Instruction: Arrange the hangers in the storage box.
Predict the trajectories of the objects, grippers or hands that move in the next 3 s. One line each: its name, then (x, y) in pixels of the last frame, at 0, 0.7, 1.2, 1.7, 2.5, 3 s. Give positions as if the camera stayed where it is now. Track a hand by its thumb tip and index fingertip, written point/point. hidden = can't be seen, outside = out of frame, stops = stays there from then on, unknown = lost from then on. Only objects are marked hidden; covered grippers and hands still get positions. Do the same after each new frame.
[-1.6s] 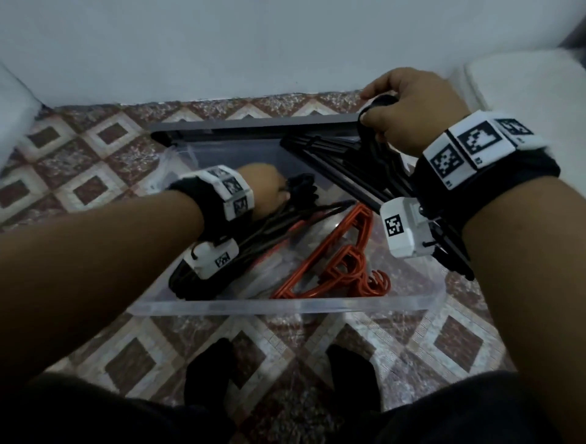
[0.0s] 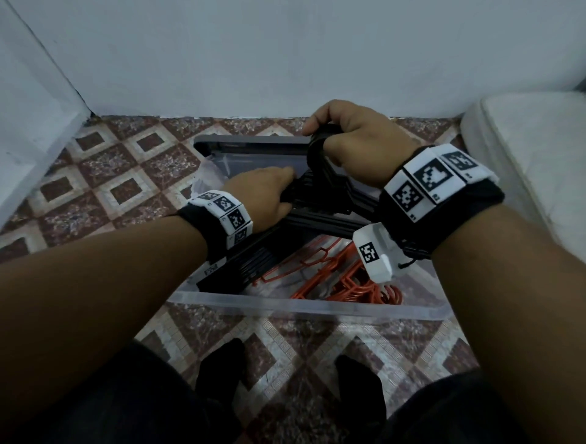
bunch of black hangers: (339, 201) (289, 204) (262, 220) (268, 224) (276, 214) (276, 214)
thin red hanger: (298, 263) (298, 263) (298, 263) (298, 263) (336, 234) hidden
left hand: (289, 204)/(286, 189) (253, 210)/(244, 214) unknown
right hand: (329, 144)/(307, 131) (326, 181)/(328, 198) (293, 189)/(292, 195) (366, 208)/(364, 216) (396, 178)/(392, 185) (406, 184)/(400, 189)

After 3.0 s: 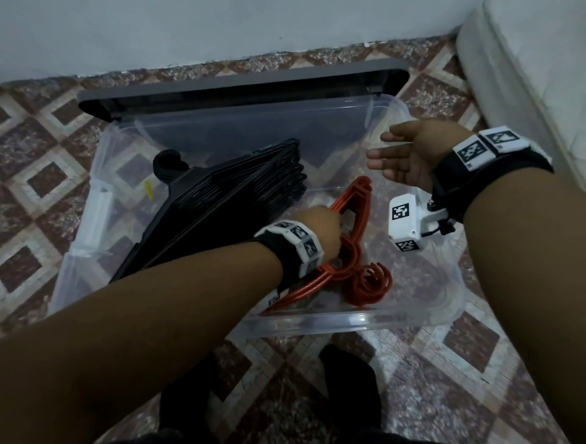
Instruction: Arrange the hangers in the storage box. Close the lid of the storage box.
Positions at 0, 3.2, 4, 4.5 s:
gray box lid: (245, 89) (243, 225) (255, 217) (254, 219)
clear plastic storage box: (261, 220) (261, 220) (261, 220) (270, 333)
left hand: (330, 235)/(325, 233) (81, 261)/(61, 279) (104, 223)/(71, 238) (96, 226)/(66, 249)
right hand: (390, 131)/(382, 139) (434, 226)/(449, 216) (406, 194)/(445, 183) (416, 204)/(445, 197)

